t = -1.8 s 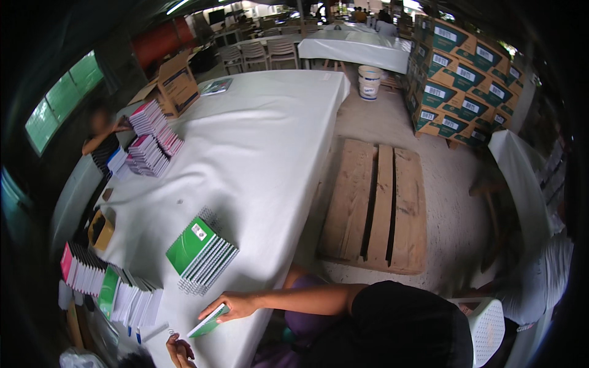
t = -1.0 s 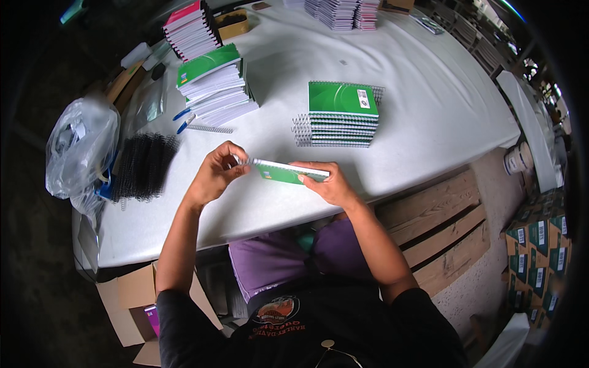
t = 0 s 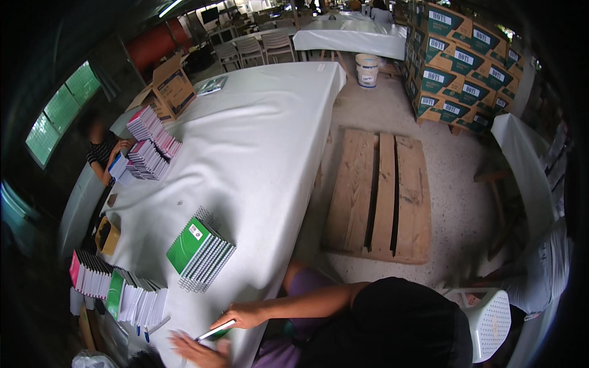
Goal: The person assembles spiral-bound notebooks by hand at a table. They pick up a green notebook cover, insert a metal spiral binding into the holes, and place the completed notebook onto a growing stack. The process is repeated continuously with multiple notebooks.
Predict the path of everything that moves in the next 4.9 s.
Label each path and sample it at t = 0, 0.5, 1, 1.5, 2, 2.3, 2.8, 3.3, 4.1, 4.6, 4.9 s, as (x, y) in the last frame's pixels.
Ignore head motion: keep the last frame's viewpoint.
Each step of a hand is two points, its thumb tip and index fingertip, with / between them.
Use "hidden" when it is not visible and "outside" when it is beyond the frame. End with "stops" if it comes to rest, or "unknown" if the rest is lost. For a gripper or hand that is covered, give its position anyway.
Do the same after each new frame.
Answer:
green notebook: (217, 330) (223, 354) (223, 347) (210, 337) (213, 336) (211, 337) (211, 337) (215, 337) (189, 240) (186, 244) (186, 244)
green notebook: (115, 294) (115, 294) (115, 294) (115, 294) (115, 294) (115, 294) (115, 294) (115, 294) (115, 294) (206, 313) (212, 316)
metal spiral coil: (184, 342) (202, 365) (206, 354) (202, 336) (203, 342) (201, 344) (204, 345) (208, 344) (182, 232) (177, 237) (177, 237)
left hand: (229, 342)/(190, 334) (218, 354)/(185, 355) (230, 348)/(199, 347) (263, 346)/(225, 339) (223, 332)/(213, 323) (218, 331)/(211, 325) (217, 333)/(213, 326) (220, 326)/(216, 324) (175, 269)/(159, 267) (192, 330)/(186, 319) (170, 324)/(163, 319)
right hand: (226, 331)/(212, 328) (233, 350)/(216, 352) (235, 344)/(213, 347) (224, 340)/(214, 338) (222, 335)/(218, 333) (220, 339)/(218, 335) (222, 336)/(222, 334) (225, 336)/(228, 331) (206, 231)/(204, 209) (197, 295)/(192, 300) (220, 308)/(210, 308)

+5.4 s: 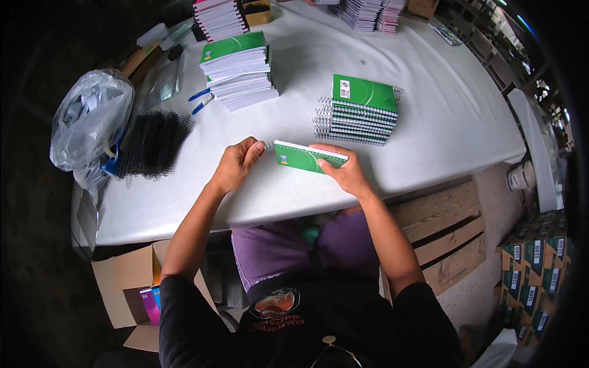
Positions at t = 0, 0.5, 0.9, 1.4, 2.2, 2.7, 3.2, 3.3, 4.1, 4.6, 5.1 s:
green notebook: (309, 158) (309, 163) (298, 168) (278, 193) (270, 201) (278, 191) (276, 187) (276, 186) (355, 41) (364, 90) (364, 90)
green notebook: (232, 47) (232, 47) (232, 47) (232, 47) (232, 47) (232, 47) (232, 47) (232, 47) (232, 47) (232, 47) (291, 159)
metal spiral coil: (252, 150) (250, 149) (239, 152) (242, 175) (250, 184) (263, 181) (259, 185) (259, 183) (368, 41) (368, 76) (368, 76)
left hand: (264, 145)/(259, 158) (268, 156)/(269, 145) (270, 162)/(269, 151) (258, 208)/(227, 170) (281, 245)/(259, 198) (304, 210)/(290, 173) (291, 193)/(296, 178) (295, 194)/(298, 181) (359, 68)/(362, 58) (288, 60)/(275, 39) (256, 166)/(253, 140)
right hand: (319, 162)/(311, 147) (314, 165)/(306, 152) (308, 175)/(300, 161) (288, 203)/(274, 185) (277, 213)/(267, 192) (284, 201)/(278, 188) (281, 191)/(278, 186) (282, 191)/(279, 186) (415, 92)/(413, 84) (409, 101)/(417, 95) (303, 150)/(291, 141)

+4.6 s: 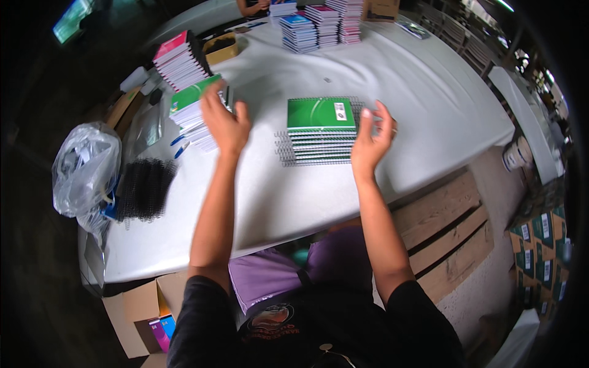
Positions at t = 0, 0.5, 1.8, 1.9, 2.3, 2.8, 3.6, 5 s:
green notebook: (193, 94) (258, 193) (259, 194) (258, 195) (258, 198) (253, 202) (254, 235) (254, 218)
metal spiral coil: hidden hidden (211, 199) (211, 198) (204, 198) (200, 201) (208, 223) (238, 219)
left hand: (241, 100)/(224, 83) (227, 205)/(218, 183) (217, 193)/(221, 206) (218, 192)/(221, 203) (220, 199)/(220, 186) (243, 210)/(215, 176) (260, 253)/(226, 213) (267, 216)/(264, 206)
right hand: (363, 113)/(371, 105) (265, 185)/(254, 177) (266, 196)/(257, 185) (266, 197)/(257, 187) (264, 200)/(255, 189) (264, 205)/(256, 196) (266, 235)/(250, 226) (263, 220)/(264, 191)

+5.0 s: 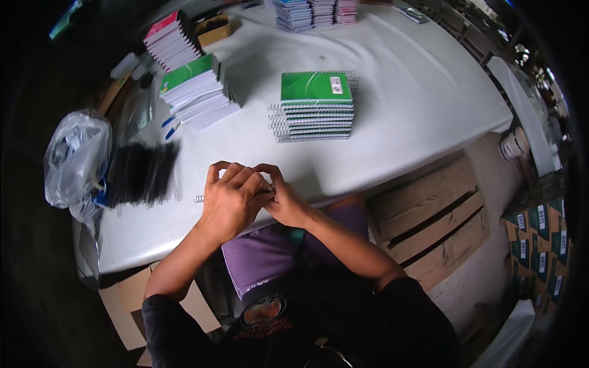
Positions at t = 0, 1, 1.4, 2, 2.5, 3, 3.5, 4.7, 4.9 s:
green notebook: (250, 193) (319, 86) stops
green notebook: (187, 74) (189, 69) (255, 166) (243, 166) (250, 165) (254, 165) (254, 170) (233, 210) (229, 218)
metal spiral coil: (234, 194) (317, 72) stops
metal spiral coil: hidden hidden hidden hidden (172, 171) (204, 174) (199, 191) (195, 193) (191, 207)
left hand: (264, 191)/(261, 179) (198, 84)/(189, 64) (234, 178)/(216, 152) (168, 161)/(155, 160) (162, 147)/(167, 150) (208, 167)/(212, 177) (212, 160)/(216, 172) (224, 206)/(182, 187) (230, 207)/(187, 190)
right hand: (260, 197)/(261, 166) (333, 112)/(359, 85) (263, 152)/(251, 147) (252, 171)/(242, 155) (258, 172)/(247, 156) (262, 166)/(253, 155) (262, 173)/(252, 163) (244, 216)/(228, 204) (244, 224)/(228, 214)

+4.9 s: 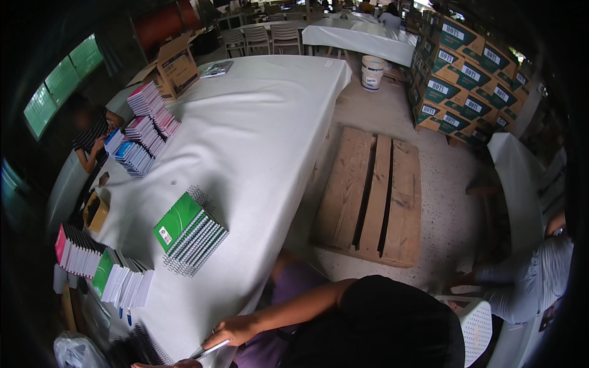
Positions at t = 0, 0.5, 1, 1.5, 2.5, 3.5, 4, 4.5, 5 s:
green notebook: (210, 351) (204, 348) (206, 335) (198, 330) (147, 230) (174, 221) stops
green notebook: (102, 273) (102, 273) (102, 273) (102, 273) (102, 273) (114, 291) (192, 311) (193, 311) (196, 305)
metal spiral coil: (182, 362) (187, 352) (187, 342) (189, 340) (149, 206) (168, 208) stops
metal spiral coil: hidden hidden hidden hidden hidden hidden hidden (143, 340) (164, 326)
left hand: (205, 343)/(166, 354) (215, 347)/(188, 343) (230, 339)/(198, 333) (205, 329)/(196, 322) (157, 253)/(150, 243) (124, 303)/(119, 296) (192, 324)/(182, 313) (146, 338)/(145, 337) (163, 326)/(173, 329)
right hand: (223, 346)/(206, 348) (211, 348)/(198, 346) (209, 339)/(194, 336) (205, 332)/(202, 328) (171, 222)/(173, 204) (177, 279)/(172, 281) (199, 308)/(189, 304) (203, 309)/(185, 308) (202, 302)/(192, 298)

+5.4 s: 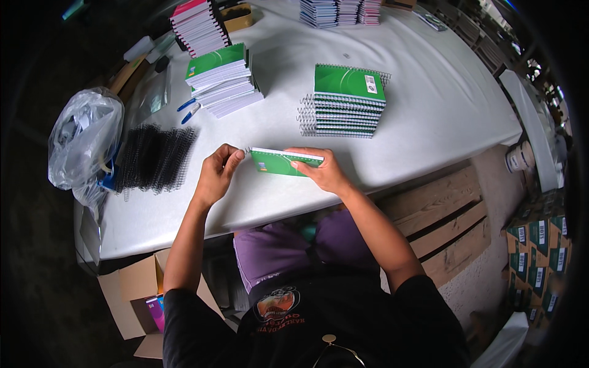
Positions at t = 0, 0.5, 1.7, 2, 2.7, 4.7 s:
green notebook: (285, 163) (284, 167) (267, 204) (269, 198) (263, 183) (345, 80)
metal spiral coil: (234, 157) (225, 157) (224, 187) (242, 187) (244, 180) (345, 66)
left hand: (242, 152)/(240, 162) (252, 164)/(247, 142) (271, 208)/(220, 169) (293, 203)/(252, 161) (278, 189)/(282, 174) (140, 63)/(148, 31)
right hand: (294, 164)/(286, 153) (291, 170)/(284, 159) (275, 208)/(262, 193) (273, 202)/(262, 186) (269, 187)/(265, 179) (379, 121)/(385, 109)

